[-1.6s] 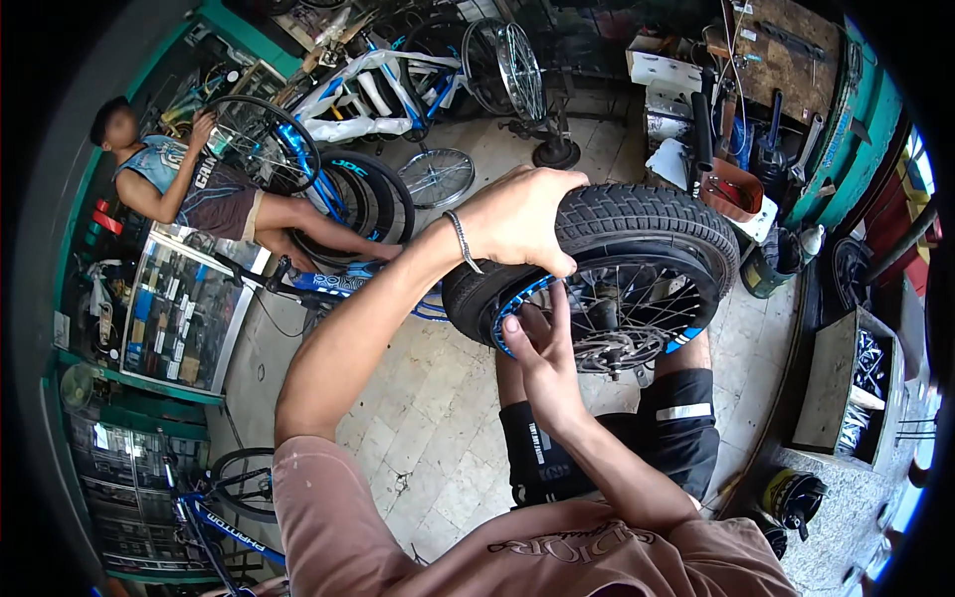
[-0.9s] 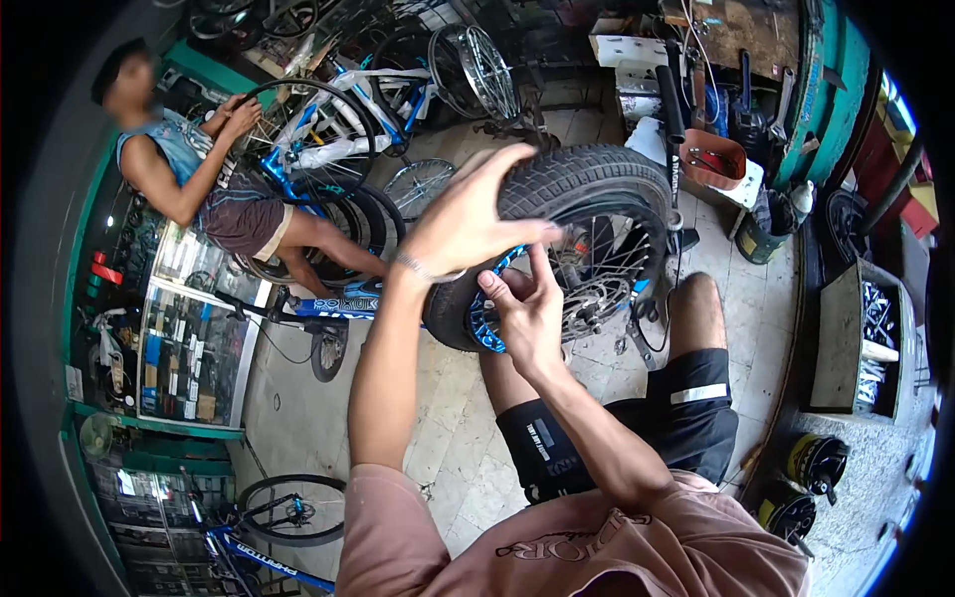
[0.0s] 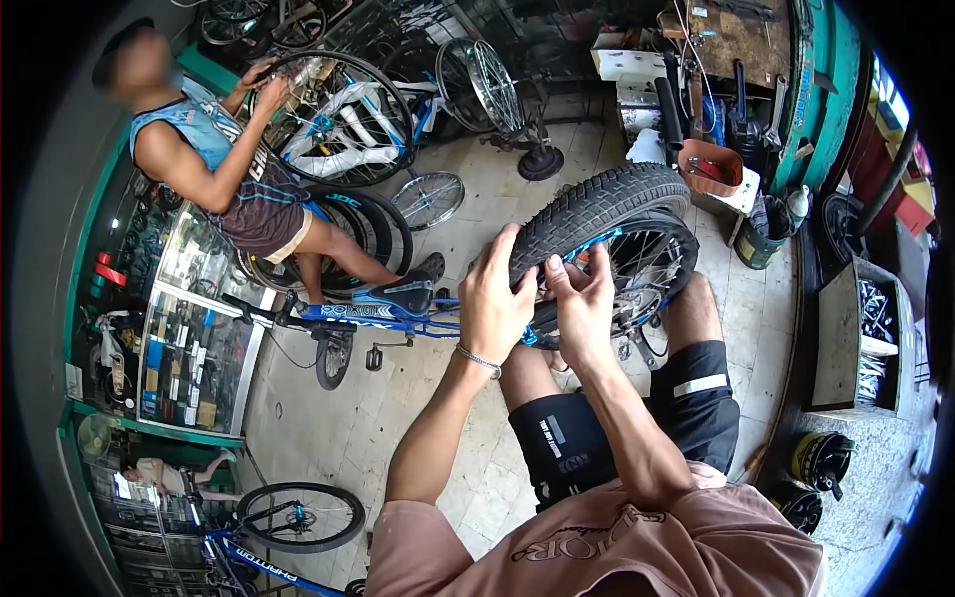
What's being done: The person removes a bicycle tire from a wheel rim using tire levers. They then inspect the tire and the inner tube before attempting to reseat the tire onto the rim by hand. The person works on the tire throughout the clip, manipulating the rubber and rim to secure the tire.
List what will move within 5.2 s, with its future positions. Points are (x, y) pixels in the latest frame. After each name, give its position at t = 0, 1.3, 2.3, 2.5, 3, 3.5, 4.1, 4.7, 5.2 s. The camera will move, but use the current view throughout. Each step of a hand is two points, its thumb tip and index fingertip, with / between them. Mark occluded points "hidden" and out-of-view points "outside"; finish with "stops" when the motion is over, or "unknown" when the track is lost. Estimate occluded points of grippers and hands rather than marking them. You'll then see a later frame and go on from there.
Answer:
small bicycle wheel with black tire and blue decals: (600, 261) (579, 267) (590, 276) (595, 277) (596, 276) (559, 253) (538, 270) (511, 277) (489, 300)
black inner tube: hidden hidden hidden hidden hidden hidden hidden (505, 273) (488, 301)
left hand: (532, 268)/(512, 223) (543, 288)/(525, 248) (585, 290)/(557, 252) (587, 293)/(557, 259) (583, 303)/(550, 278) (541, 261)/(477, 196) (501, 247)/(461, 184) (454, 233)/(446, 189) (425, 267)/(421, 211)
right hand: (551, 261)/(581, 238) (559, 256)/(585, 250) (588, 260)/(606, 255) (585, 267)/(606, 259) (565, 280)/(588, 273) (485, 354)/(534, 293) (476, 396)/(506, 326) (496, 403)/(480, 361) (659, 322)/(654, 288)

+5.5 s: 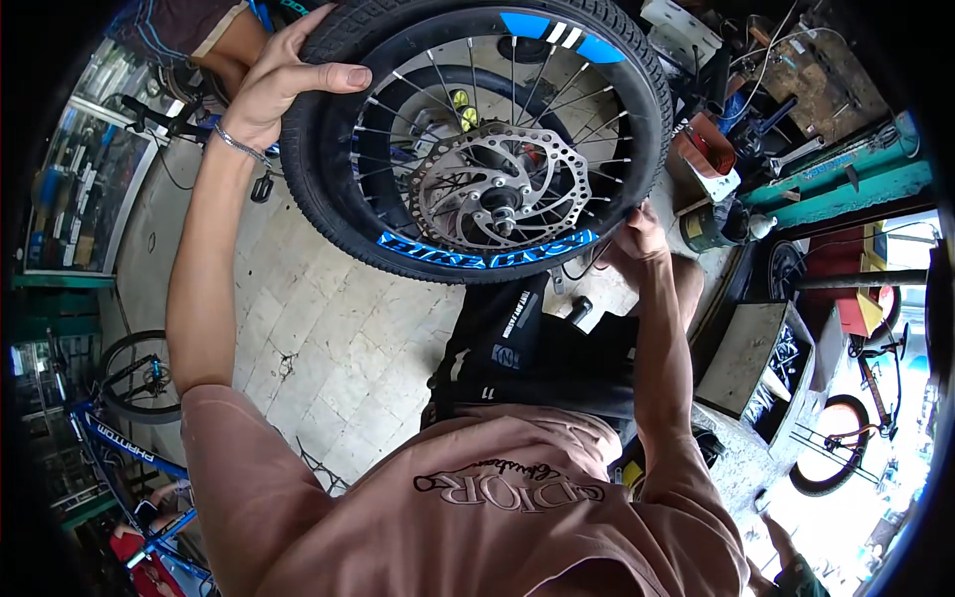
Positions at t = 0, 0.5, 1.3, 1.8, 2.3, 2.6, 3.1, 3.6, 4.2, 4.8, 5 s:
small bicycle wheel with black tire and blue decals: (480, 134) (578, 146) (586, 168) (582, 157) (582, 159) (589, 155) (575, 153) (575, 151) (562, 140) stops
left hand: (342, 78)/(340, 23) (410, 140)/(415, 55) (450, 201)/(450, 125) (450, 196)/(466, 89) (466, 191)/(493, 97) (480, 175)/(508, 89) (467, 184)/(485, 98) (479, 177)/(496, 82) (567, 109)/(557, 66) (552, 131)/(534, 84) (518, 145)/(509, 95)
right hand: (631, 220)/(610, 178) (759, 241)/(754, 181) (736, 253)/(732, 199) (739, 220)/(707, 139) (721, 203)/(716, 149) (723, 198)/(711, 128) (686, 170)/(679, 121) (704, 168)/(670, 91) (623, 112)/(617, 53) (597, 123)/(584, 75) (566, 121)/(549, 73)

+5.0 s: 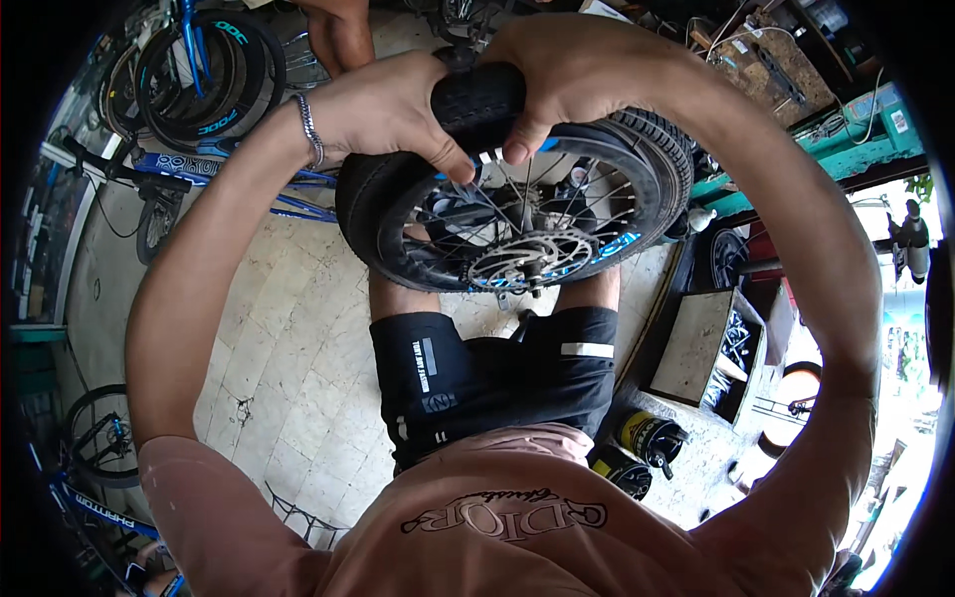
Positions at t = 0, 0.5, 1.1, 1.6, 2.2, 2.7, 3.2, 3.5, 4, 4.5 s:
small bicycle wheel with black tire and blue decals: (515, 187) (499, 192) (558, 188) (515, 221) (533, 195) (512, 211) (524, 217) (521, 236) (524, 233) (526, 214)
left hand: (472, 190)/(459, 130) (453, 138)/(439, 100) (422, 246)/(428, 153) (559, 215)/(499, 140) (451, 222)/(453, 154) (422, 200)/(420, 175) (448, 188)/(432, 156) (430, 258)/(430, 216) (446, 190)/(436, 175) (444, 162)/(418, 143)
right hand: (521, 160)/(502, 106) (491, 107)/(486, 72) (629, 176)/(626, 114) (689, 225)/(652, 141) (513, 186)/(502, 113) (444, 179)/(419, 117) (436, 165)/(419, 110) (412, 152)/(393, 105) (438, 153)/(423, 113) (437, 146)/(424, 115)

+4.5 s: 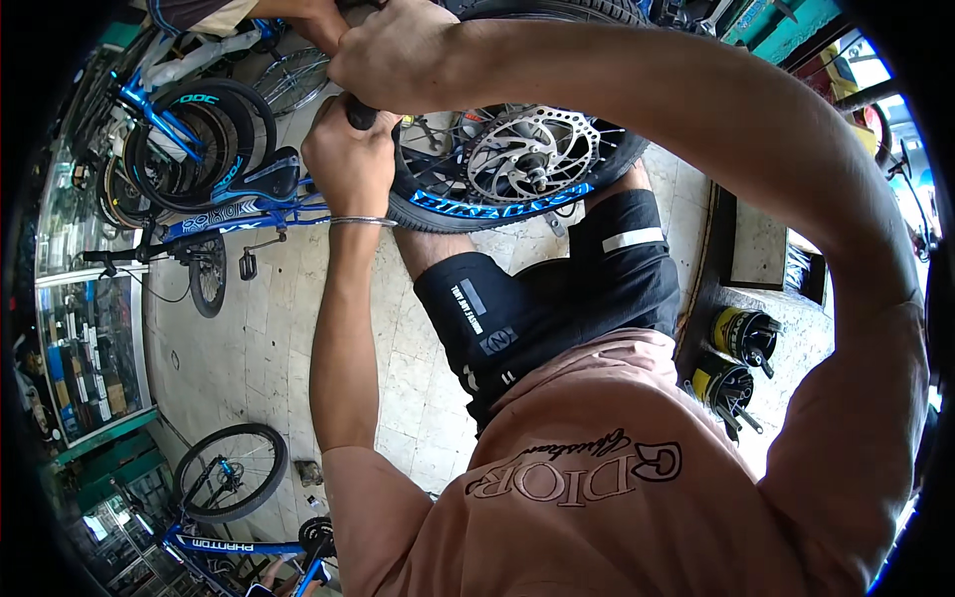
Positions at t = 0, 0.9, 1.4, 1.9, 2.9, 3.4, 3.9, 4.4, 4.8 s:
small bicycle wheel with black tire and blue decals: (504, 119) (486, 128) (490, 128) (498, 123) (440, 165) (423, 166) (436, 183) (427, 195) (424, 199)
black inner tube: hidden hidden hidden hidden (471, 96) (458, 95) (472, 112) (454, 113) (455, 114)
flat silver wrench: hidden hidden hidden hidden (548, 224) (548, 224) (548, 224) (549, 226) (521, 187)
left hand: (402, 105)/(372, 100) (416, 85)/(406, 76) (413, 59)/(385, 51) (398, 74)/(378, 48) (389, 152)/(420, 155) (371, 160)/(392, 169) (379, 180)/(401, 190) (388, 196)/(383, 202) (383, 202)/(382, 207)
right hand: (391, 96)/(368, 77) (423, 70)/(407, 36) (421, 79)/(411, 25) (421, 80)/(417, 17) (418, 139)/(430, 162) (542, 252)/(561, 236) (559, 247)/(563, 238) (559, 249)/(562, 241) (523, 200)/(525, 203)

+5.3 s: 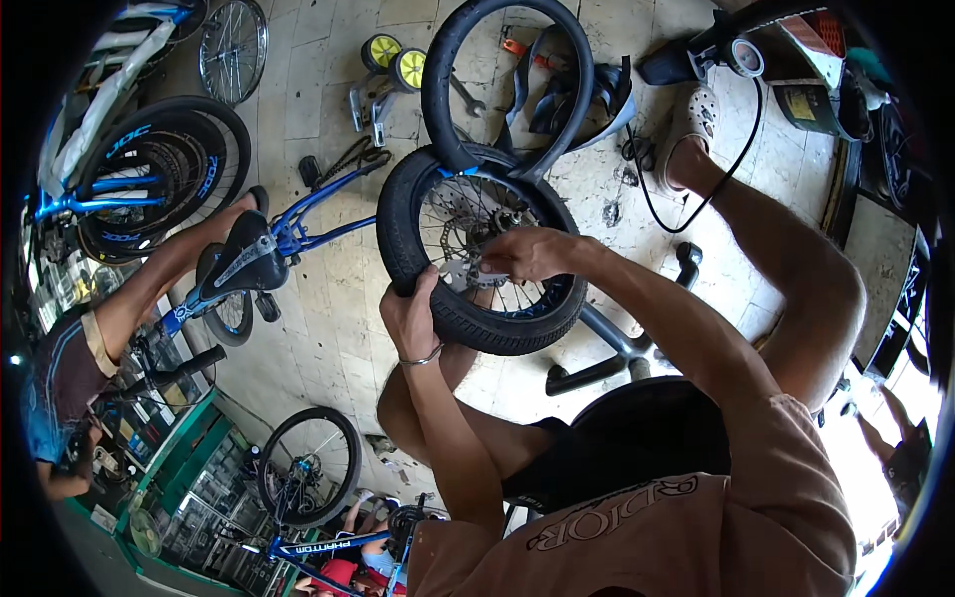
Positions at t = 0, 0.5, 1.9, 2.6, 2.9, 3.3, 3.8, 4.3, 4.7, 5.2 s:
small bicycle wheel with black tire and blue decals: (482, 249) (478, 251) (487, 245) (505, 247) (537, 239) (503, 236) (514, 219) (505, 248) (507, 222) (529, 204)
black inner tube: (507, 87) (504, 90) (513, 87) (527, 85) (562, 92) (543, 95) (544, 78) (539, 93) (564, 84) (565, 160)
flat silver wrench: (477, 272) (490, 255) (470, 259) (507, 251) (557, 211) (631, 154) (616, 225) (626, 229) (638, 233) (638, 233)
left hand: (430, 267)/(430, 271) (436, 276)/(422, 285) (446, 266)/(430, 278) (488, 258)/(471, 268) (557, 235)/(532, 235) (464, 213)/(455, 201) (419, 224)/(465, 194) (378, 263)/(408, 208) (586, 308)/(461, 234) (475, 190)/(507, 182)
right hand: (485, 269)/(497, 272) (505, 254)/(510, 275) (454, 260)/(467, 256) (518, 255)/(529, 256) (584, 262)/(586, 246) (658, 174)/(664, 176) (621, 243)/(626, 231) (635, 234)/(595, 264) (418, 122)/(447, 144) (565, 254)/(556, 244)

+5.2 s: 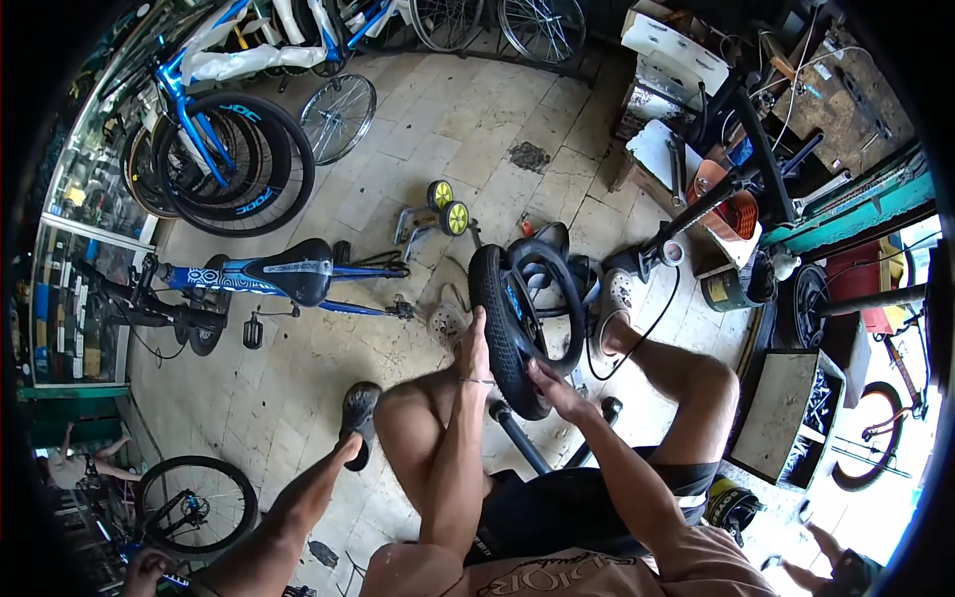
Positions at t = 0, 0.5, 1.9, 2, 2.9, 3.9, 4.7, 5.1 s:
small bicycle wheel with black tire and blue decals: (510, 330) (522, 333) (509, 361) (508, 357) (516, 371) (520, 369) (526, 357) (528, 351)
black inner tube: (543, 306) (552, 307) (535, 368) (534, 370) (550, 417) (555, 426) (555, 389) (568, 382)
left hand: (477, 310)/(496, 316) (499, 317)/(509, 320) (487, 332)/(494, 335) (484, 326)/(495, 329) (513, 349)/(507, 348) (506, 336)/(514, 339) (513, 338)/(510, 338) (516, 321)/(513, 327)
right hand: (530, 360)/(520, 363) (531, 365)/(536, 366) (517, 374)/(530, 390) (515, 400)/(521, 408) (525, 332)/(508, 342) (527, 405)/(521, 400) (541, 350)/(550, 339) (535, 398)/(550, 390)

